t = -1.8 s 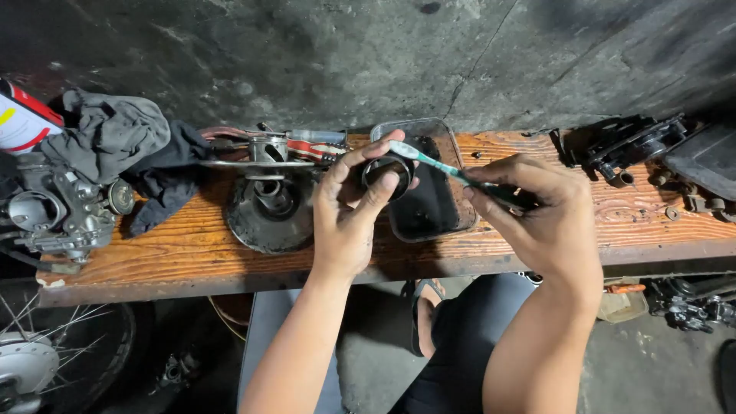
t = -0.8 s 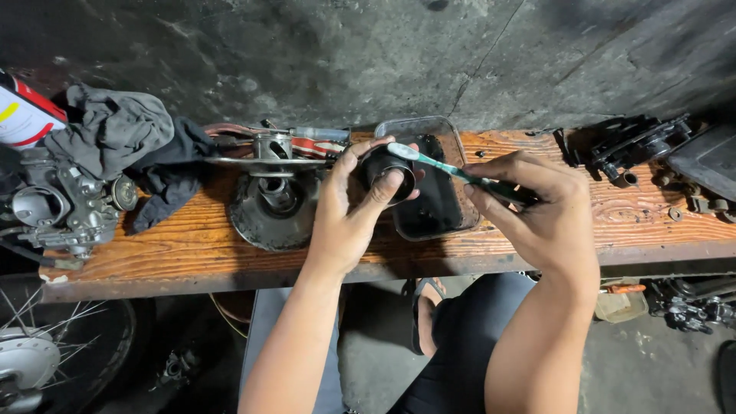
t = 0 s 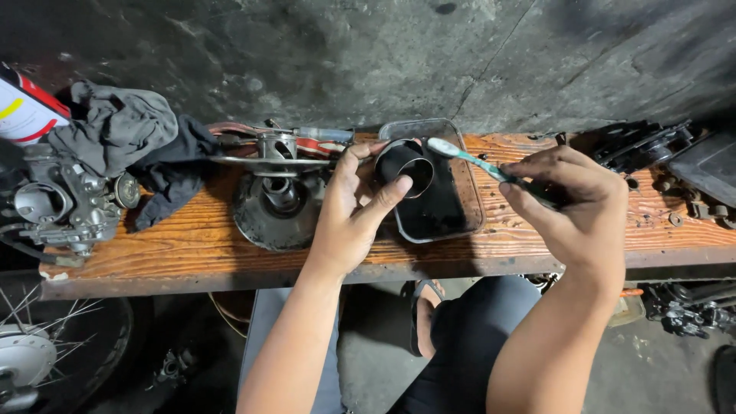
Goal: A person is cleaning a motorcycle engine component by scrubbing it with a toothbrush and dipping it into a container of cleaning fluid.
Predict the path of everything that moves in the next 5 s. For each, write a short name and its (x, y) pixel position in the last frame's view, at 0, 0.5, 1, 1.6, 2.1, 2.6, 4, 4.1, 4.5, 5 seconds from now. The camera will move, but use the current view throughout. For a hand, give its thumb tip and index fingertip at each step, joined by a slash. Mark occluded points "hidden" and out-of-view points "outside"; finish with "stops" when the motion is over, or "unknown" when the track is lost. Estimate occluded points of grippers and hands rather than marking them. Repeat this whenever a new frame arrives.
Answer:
teal and white toothbrush: (492, 171) (471, 160) (468, 168) (460, 183) (457, 187) (450, 200) (444, 196) stops
black metal sleeve cup: (405, 169) (411, 172) (420, 180) (416, 169) (417, 169) (416, 165) (381, 141) (341, 133) stops
left hand: (403, 184)/(387, 149) (412, 183)/(407, 151) (423, 187)/(421, 161) (426, 195)/(397, 156) (432, 189)/(405, 152) (432, 183)/(398, 153) (279, 209)/(210, 198) (278, 211)/(217, 211) (284, 212)/(250, 208) (293, 216)/(255, 206)
right hand: (500, 182)/(507, 172) (485, 173)/(486, 161) (477, 180)/(484, 166) (445, 181)/(445, 168) (449, 188)/(442, 170) (418, 191)/(428, 152) (352, 149)/(352, 118) (373, 159)/(374, 128) (315, 243)/(300, 227) (294, 261)/(293, 234)

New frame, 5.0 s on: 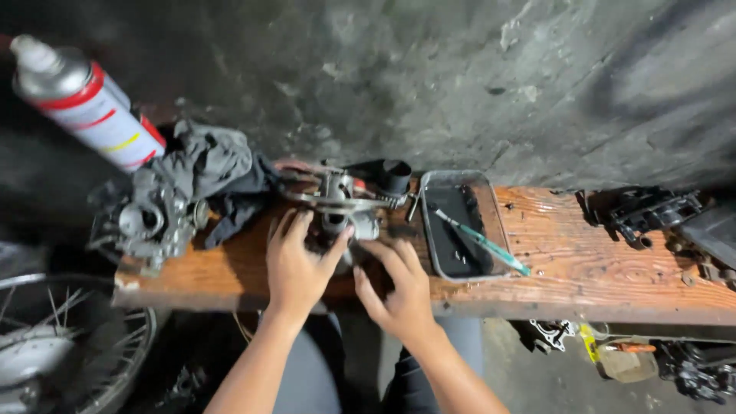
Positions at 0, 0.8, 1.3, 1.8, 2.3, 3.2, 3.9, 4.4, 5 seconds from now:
silver pulley disc with slotted hub: (337, 197) (337, 197) (337, 197) (337, 197) (337, 197) (337, 197) (328, 171) (333, 172) (344, 176)
left hand: (353, 229)/(321, 217) (356, 217)/(318, 204) (355, 218)/(321, 198) (352, 217)/(320, 203) (355, 215)/(320, 192) (351, 197)/(312, 176) (319, 221)/(314, 206) (317, 224)/(315, 205) (322, 225)/(324, 215)
right hand: (357, 267)/(358, 243) (362, 250)/(361, 228) (356, 251)/(357, 232) (356, 254)/(358, 229) (360, 246)/(362, 223) (359, 231)/(362, 204) (377, 157)/(387, 151) (372, 167)/(395, 175) (380, 187)/(372, 194)

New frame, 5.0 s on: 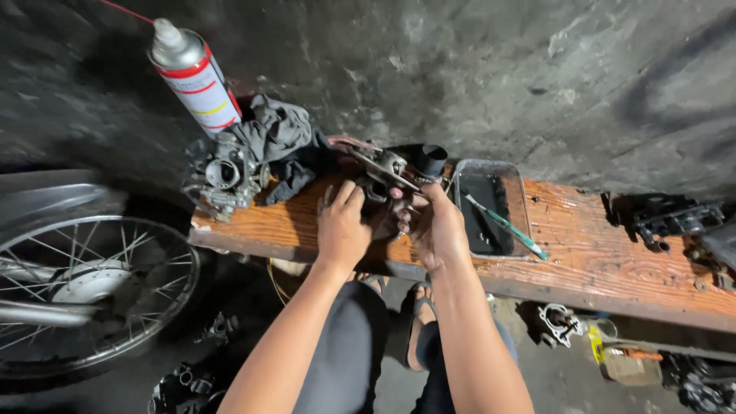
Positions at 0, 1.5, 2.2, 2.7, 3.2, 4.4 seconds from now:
teal and white toothbrush: (506, 225) (506, 225) (516, 215) (517, 215) (522, 216) (543, 187)
silver pulley disc with slotted hub: (385, 170) (461, 165) (462, 167) (466, 173) (463, 168) (473, 179)
left hand: (359, 211)/(362, 202) (468, 171)/(419, 149) (486, 176)/(452, 148) (489, 184)/(455, 155) (486, 177)/(458, 153) (490, 189)/(466, 169)
right hand: (416, 183)/(408, 188) (538, 178)/(519, 173) (506, 222)/(503, 217) (515, 229)/(508, 217) (511, 221)/(507, 204) (543, 198)/(543, 188)

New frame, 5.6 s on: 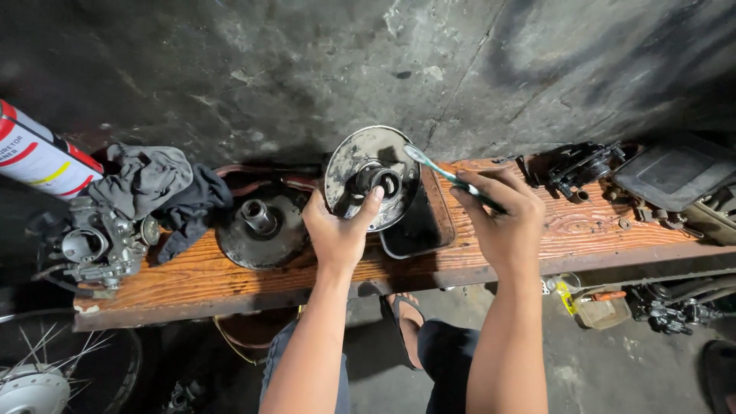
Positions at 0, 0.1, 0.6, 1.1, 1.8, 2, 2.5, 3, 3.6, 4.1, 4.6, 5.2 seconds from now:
teal and white toothbrush: (455, 181) (447, 174) (462, 188) (459, 196) (457, 191) (461, 173) (457, 147) (448, 181) (445, 203) (443, 200) (453, 168) (451, 165)
silver pulley disc with slotted hub: (373, 178) (374, 179) (370, 173) (365, 169) (366, 170) (374, 163) (388, 133) (376, 149) (359, 156) (372, 168) (382, 176) (389, 184)
left hand: (383, 189)/(356, 177) (385, 193)/(359, 178) (381, 188)/(354, 173) (375, 185)/(345, 167) (380, 187)/(346, 166) (384, 175)/(356, 158) (394, 145)/(368, 131) (385, 167)/(353, 149) (367, 173)/(334, 159) (382, 180)/(346, 160) (389, 185)/(356, 164) (397, 190)/(378, 175)
right hand: (452, 186)/(457, 176) (448, 180)/(454, 172) (457, 195)/(465, 186) (464, 208)/(464, 194) (464, 207)/(463, 199) (460, 181)/(463, 170) (461, 156)/(464, 145) (456, 191)/(456, 179) (453, 213)/(453, 203) (445, 213)/(444, 200) (454, 179)/(458, 168) (453, 174)/(455, 166)

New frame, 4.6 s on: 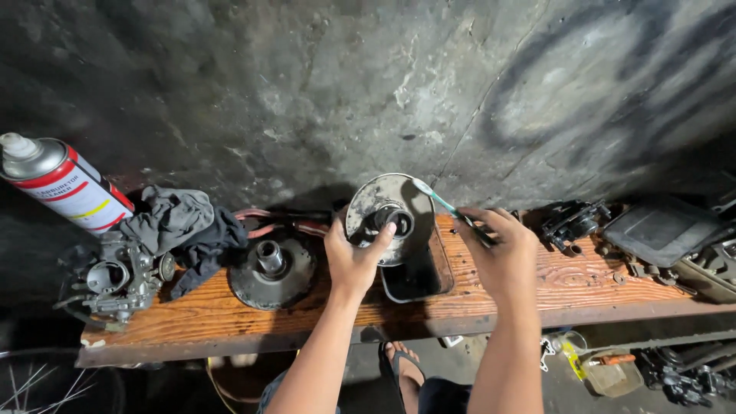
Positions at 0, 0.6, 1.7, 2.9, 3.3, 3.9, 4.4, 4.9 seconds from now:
teal and white toothbrush: (454, 213) (452, 210) (432, 248) (454, 211) (458, 216) (461, 226) (438, 245) (481, 229)
silver pulley disc with slotted hub: (390, 219) (396, 226) (379, 206) (395, 217) (398, 219) (393, 213) (383, 207) (379, 210)
left hand: (396, 227)/(366, 207) (404, 231)/(386, 218) (387, 221)/(353, 199) (402, 230)/(378, 214) (405, 232)/(381, 213) (400, 230)/(371, 203) stops
right hand: (455, 223)/(459, 213) (455, 218)/(456, 211) (432, 258)/(431, 251) (456, 215)/(460, 210) (458, 222)/(462, 217) (467, 235)/(466, 226) (436, 253)/(437, 244) (481, 242)/(484, 228)

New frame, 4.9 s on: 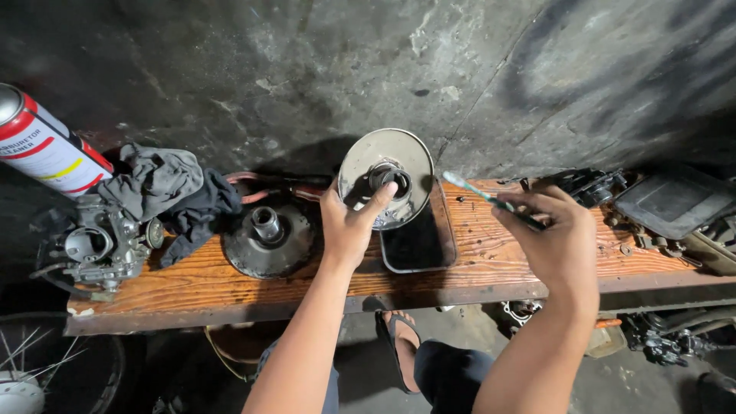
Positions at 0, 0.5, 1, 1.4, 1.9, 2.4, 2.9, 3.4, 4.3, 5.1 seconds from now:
teal and white toothbrush: (495, 201) (472, 195) (472, 182) (470, 199) (455, 217) (440, 219) (472, 185) (473, 203) (468, 208) (467, 204)
silver pulley disc with slotted hub: (386, 178) (397, 184) (398, 185) (394, 179) (388, 172) (387, 173) (389, 174) (383, 170) (369, 167) (376, 169)
left hand: (399, 184)/(379, 171) (409, 190)/(390, 174) (413, 194)/(393, 176) (408, 190)/(387, 174) (401, 184)/(380, 169) (406, 186)/(373, 167) (408, 187)/(375, 165) (395, 181)/(366, 163) (386, 176)/(347, 156) (395, 177)/(354, 154)
right hand: (494, 215)/(498, 200) (476, 203)/(481, 198) (473, 189)/(481, 184) (473, 208)/(475, 200) (462, 227)/(465, 217) (444, 228)/(445, 222) (472, 193)/(477, 183) (476, 224)/(476, 208) (482, 215)/(480, 208) (474, 220)/(476, 204)

